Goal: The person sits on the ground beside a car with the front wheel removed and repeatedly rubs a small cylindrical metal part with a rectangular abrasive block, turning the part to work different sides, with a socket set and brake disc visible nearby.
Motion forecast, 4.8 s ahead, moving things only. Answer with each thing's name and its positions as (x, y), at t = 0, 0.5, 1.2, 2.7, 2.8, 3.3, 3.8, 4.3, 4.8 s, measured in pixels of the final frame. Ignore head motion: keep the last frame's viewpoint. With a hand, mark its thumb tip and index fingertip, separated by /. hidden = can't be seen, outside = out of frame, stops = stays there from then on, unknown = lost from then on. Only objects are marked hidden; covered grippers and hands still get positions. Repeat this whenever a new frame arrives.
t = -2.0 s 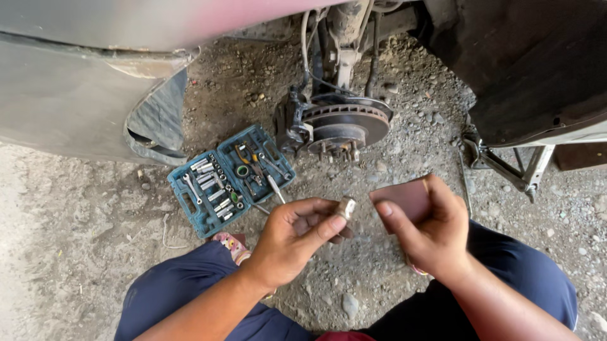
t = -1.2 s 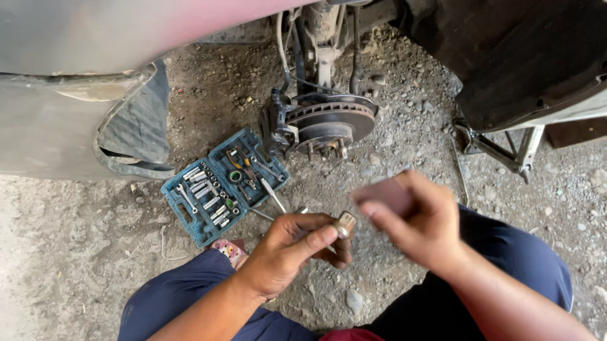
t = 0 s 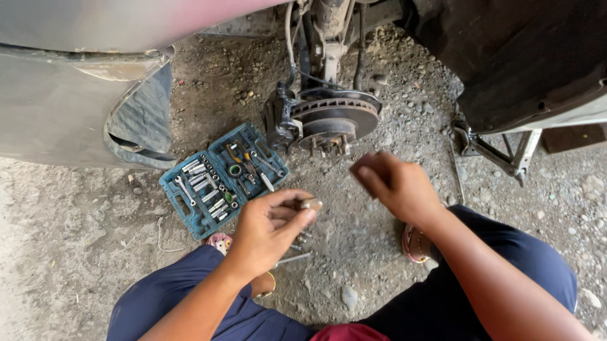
reddish-brown sandpaper piece: (361, 170) (303, 270) stops
chrome lug nut: (311, 205) (237, 262) (295, 174) (292, 169) stops
left hand: (310, 216)/(313, 203) (267, 251)/(262, 238) (276, 272)/(267, 237) (281, 277)/(277, 246) (281, 276)/(276, 247) (279, 280)/(276, 250) (279, 282)/(275, 252) stops
right hand: (358, 175)/(365, 168) (274, 253)/(276, 236) (312, 170)/(311, 173) (305, 166)/(313, 169) (303, 166)/(311, 169) (309, 166)/(306, 170) (305, 167)/(308, 172) (307, 167)/(307, 172) (310, 166)/(307, 173)

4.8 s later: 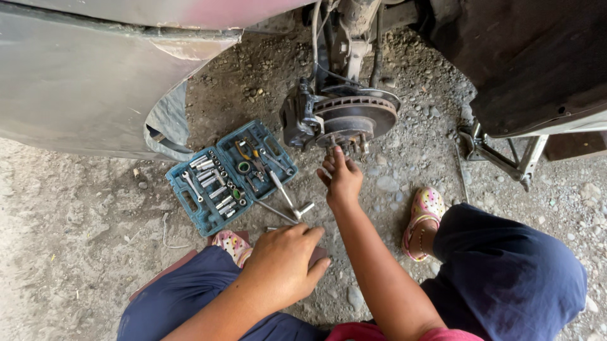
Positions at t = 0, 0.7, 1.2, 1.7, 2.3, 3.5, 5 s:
chrome lug nut: (333, 148) (333, 148) (335, 148) (341, 147) (341, 150) (347, 143) (347, 143)
chrome lug nut: hidden hidden (328, 240) (328, 240) (328, 240) (328, 240) (313, 218)
left hand: (326, 263)/(320, 235) (328, 268)/(322, 241) (316, 249)/(305, 226) (431, 287)/(434, 271) (307, 243)/(301, 242) (304, 283)/(303, 240) (321, 223)/(313, 215)
right hand: (338, 149)/(334, 156) (343, 150)/(332, 155) (349, 150)/(328, 158) (342, 148)/(337, 156) (351, 150)/(337, 156) (339, 235)/(342, 234) (318, 235)/(328, 215)

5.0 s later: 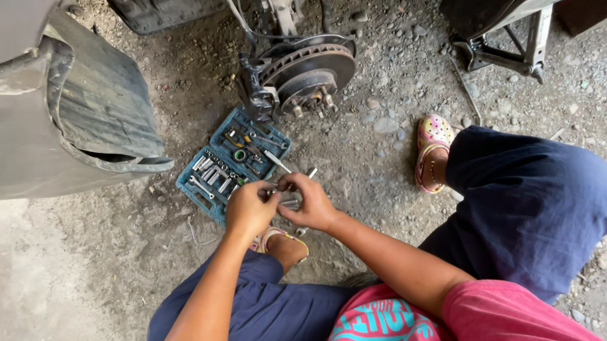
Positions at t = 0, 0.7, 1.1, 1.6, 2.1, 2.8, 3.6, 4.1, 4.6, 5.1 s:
reddish-brown sandpaper piece: hidden (325, 208) (320, 125) (299, 110) (295, 102) (305, 125) (318, 142) (315, 113) (320, 107) (325, 103)
chrome lug nut: (270, 192) (262, 193) (259, 195) (263, 209) (270, 211) (273, 210) (273, 210) (276, 207) (273, 206) (278, 204)
left hand: (280, 195)/(273, 189) (269, 198)/(263, 187) (267, 203)/(261, 193) (273, 214)/(267, 202) (277, 216)/(272, 210) (280, 214)/(277, 208) (281, 213)/(278, 203) (282, 212)/(279, 203) (281, 208)/(278, 205) (285, 208)/(281, 204)
right hand: (283, 206)/(286, 184) (322, 220)/(327, 197) (324, 131)/(321, 122) (308, 118)/(300, 107) (301, 108)/(295, 98) (317, 136)/(307, 138) (320, 135)/(318, 136) (327, 114)/(321, 113) (325, 110)/(324, 103) (328, 99)/(329, 100)

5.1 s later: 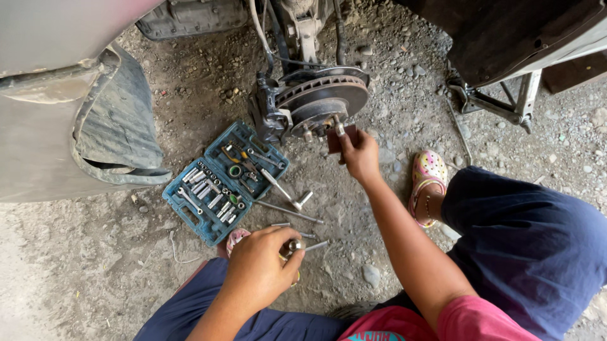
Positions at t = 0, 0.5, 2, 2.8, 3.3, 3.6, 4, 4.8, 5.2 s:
reddish-brown sandpaper piece: (341, 139) (341, 138) (350, 131) (359, 126) (346, 135) stops
chrome lug nut: (295, 245) (293, 243) (296, 241) (300, 239) (299, 241) (300, 243) (305, 242) stops
left hand: (302, 250)/(297, 245) (301, 247)/(296, 242) (303, 247)/(298, 240) (307, 246)/(304, 235) (307, 247)/(302, 238) (306, 248)/(300, 240) (311, 247)/(307, 238) stops
right hand: (342, 134)/(342, 135) (333, 144)/(339, 134) (340, 134)/(348, 133) (351, 126)/(350, 131) (337, 137)/(341, 128) (334, 133)/(344, 130) stops

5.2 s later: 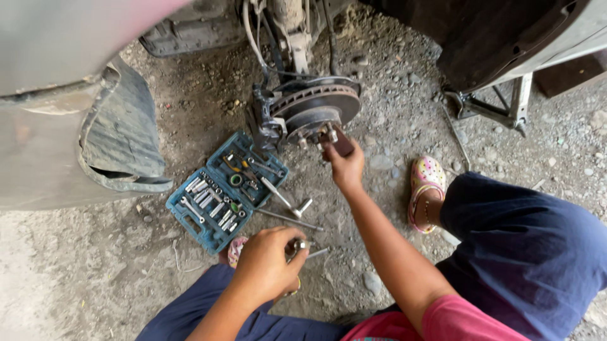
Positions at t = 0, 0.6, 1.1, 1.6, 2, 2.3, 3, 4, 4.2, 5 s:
reddish-brown sandpaper piece: (340, 142) (337, 143) (340, 146) (337, 142) (348, 148) (341, 170) (337, 134) (357, 145) (352, 155) (368, 117)
chrome lug nut: (300, 244) (295, 246) (300, 248) (296, 245) (294, 238) (281, 219) (285, 173) (331, 165) (326, 169) (322, 170)
left hand: (306, 249)/(302, 240) (301, 252)/(297, 244) (305, 253)/(301, 245) (304, 251)/(300, 243) (300, 244)/(298, 233) (282, 229)/(280, 212) (289, 182)/(280, 165) (334, 175)/(326, 154) (331, 177)/(322, 160) (323, 184)/(311, 170)
right hand: (325, 142)/(333, 136) (320, 139)/(328, 136) (325, 145)/(333, 139) (321, 139)/(329, 136) (340, 149)/(336, 150) (349, 166)/(345, 167) (331, 148)/(334, 139) (347, 156)/(351, 105) (344, 160)/(350, 134) (351, 121)/(360, 99)

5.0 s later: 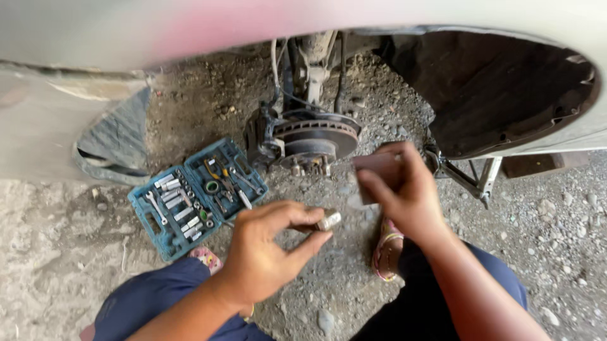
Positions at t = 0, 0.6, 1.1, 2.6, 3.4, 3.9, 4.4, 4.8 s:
reddish-brown sandpaper piece: (378, 176) (372, 206) (370, 208) (350, 222) (349, 224) (347, 226) (350, 225) (361, 206)
chrome lug nut: (328, 221) (330, 221) (329, 221) (321, 232) (320, 230) (319, 233) (318, 230) (323, 226)
right hand: (361, 175)/(373, 157) (356, 209)/(372, 189) (354, 210)/(367, 189) (339, 225)/(351, 197) (336, 227)/(351, 198) (335, 226)/(346, 199) (336, 228)/(352, 198) (346, 207)/(358, 186)

